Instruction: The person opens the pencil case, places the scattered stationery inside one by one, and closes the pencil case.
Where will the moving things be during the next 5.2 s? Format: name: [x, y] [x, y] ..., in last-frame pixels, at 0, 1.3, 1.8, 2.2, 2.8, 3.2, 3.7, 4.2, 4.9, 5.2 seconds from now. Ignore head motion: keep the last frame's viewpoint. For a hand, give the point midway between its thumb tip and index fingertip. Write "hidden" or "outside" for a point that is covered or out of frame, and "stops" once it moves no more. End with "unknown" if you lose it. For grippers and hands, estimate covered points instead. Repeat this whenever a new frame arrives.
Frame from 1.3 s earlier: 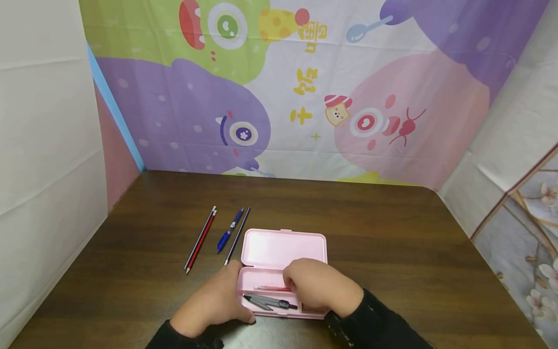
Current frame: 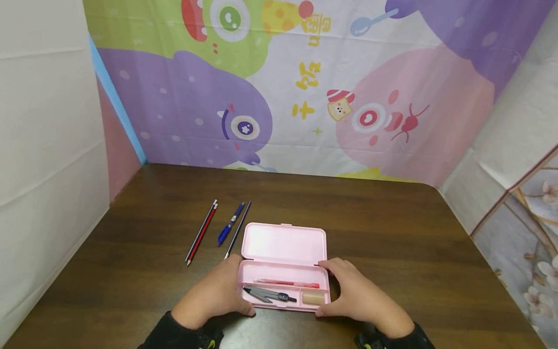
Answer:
red pencil: [202, 236] [202, 236] [201, 228] [209, 216] [203, 210] [232, 219] [267, 252] [284, 270] [288, 278] [289, 278]
left hand: [250, 282] [199, 227] [196, 233] [202, 228] [203, 215] [231, 222] [262, 252] [276, 267] [281, 273] [281, 277]

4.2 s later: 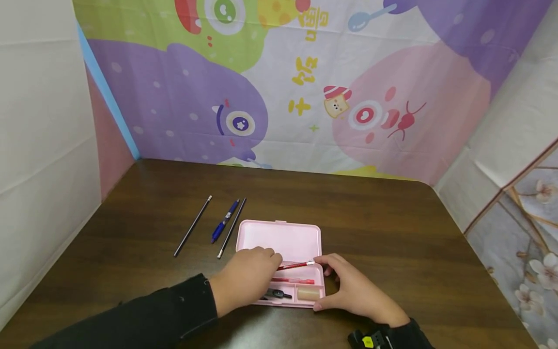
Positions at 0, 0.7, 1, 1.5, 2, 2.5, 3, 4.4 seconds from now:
red pencil: [279, 268] [283, 276] [284, 277] [282, 277] [277, 279] [281, 267] stops
left hand: [271, 265] [276, 271] [276, 274] [277, 273] [269, 268] [230, 231] [195, 218] [189, 224]

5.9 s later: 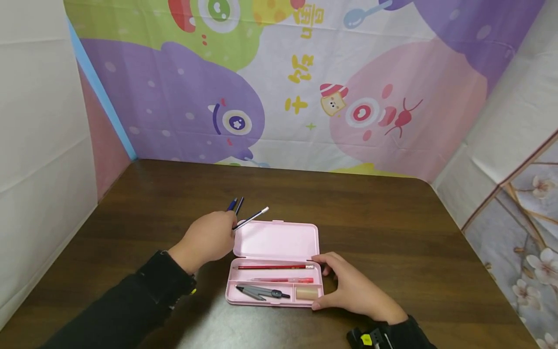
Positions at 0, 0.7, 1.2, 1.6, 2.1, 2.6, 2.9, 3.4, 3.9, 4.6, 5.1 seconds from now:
dark blue striped pencil: [237, 227] [263, 251] [280, 263] [282, 267] [276, 270] [271, 268] [274, 271] [274, 276] stops
left hand: [234, 229] [258, 252] [273, 257] [274, 262] [269, 263] [257, 259] [261, 262] [264, 266] [262, 268] [251, 231] [228, 209]

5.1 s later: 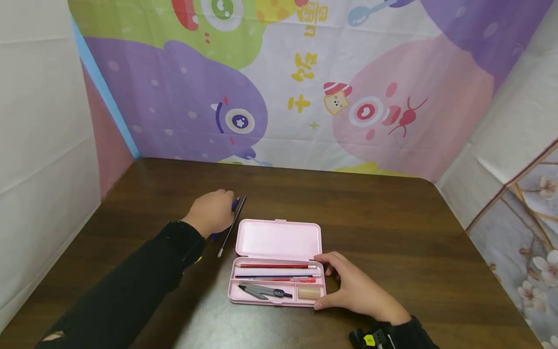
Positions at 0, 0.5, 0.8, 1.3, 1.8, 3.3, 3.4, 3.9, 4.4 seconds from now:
blue ballpoint pen: [234, 207] [231, 211] [230, 212] [232, 213] [245, 203] [283, 259] [283, 260] [282, 265] [280, 270]
left hand: [231, 208] [227, 212] [223, 220] [225, 222] [238, 210] [274, 257] [274, 258] [269, 259] [269, 262]

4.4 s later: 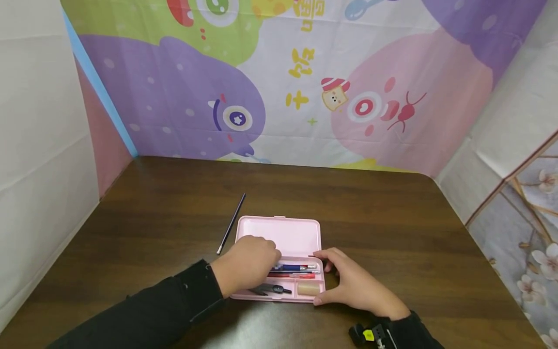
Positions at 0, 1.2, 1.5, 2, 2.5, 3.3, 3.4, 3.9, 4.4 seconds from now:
left hand: [268, 260] [267, 257] [267, 257] [255, 242] [232, 219] [223, 225] [222, 226] [222, 227] [225, 218]

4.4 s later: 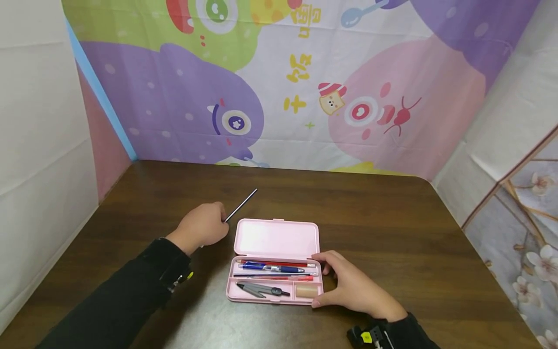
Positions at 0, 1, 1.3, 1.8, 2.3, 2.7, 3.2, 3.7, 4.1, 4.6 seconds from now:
dark blue striped pencil: [227, 220] [276, 254] [283, 261] [280, 263] [277, 275] [276, 273] stops
left hand: [224, 222] [263, 254] [268, 257] [268, 262] [267, 265] [267, 264] [260, 256] [238, 218] [239, 213] [248, 213]

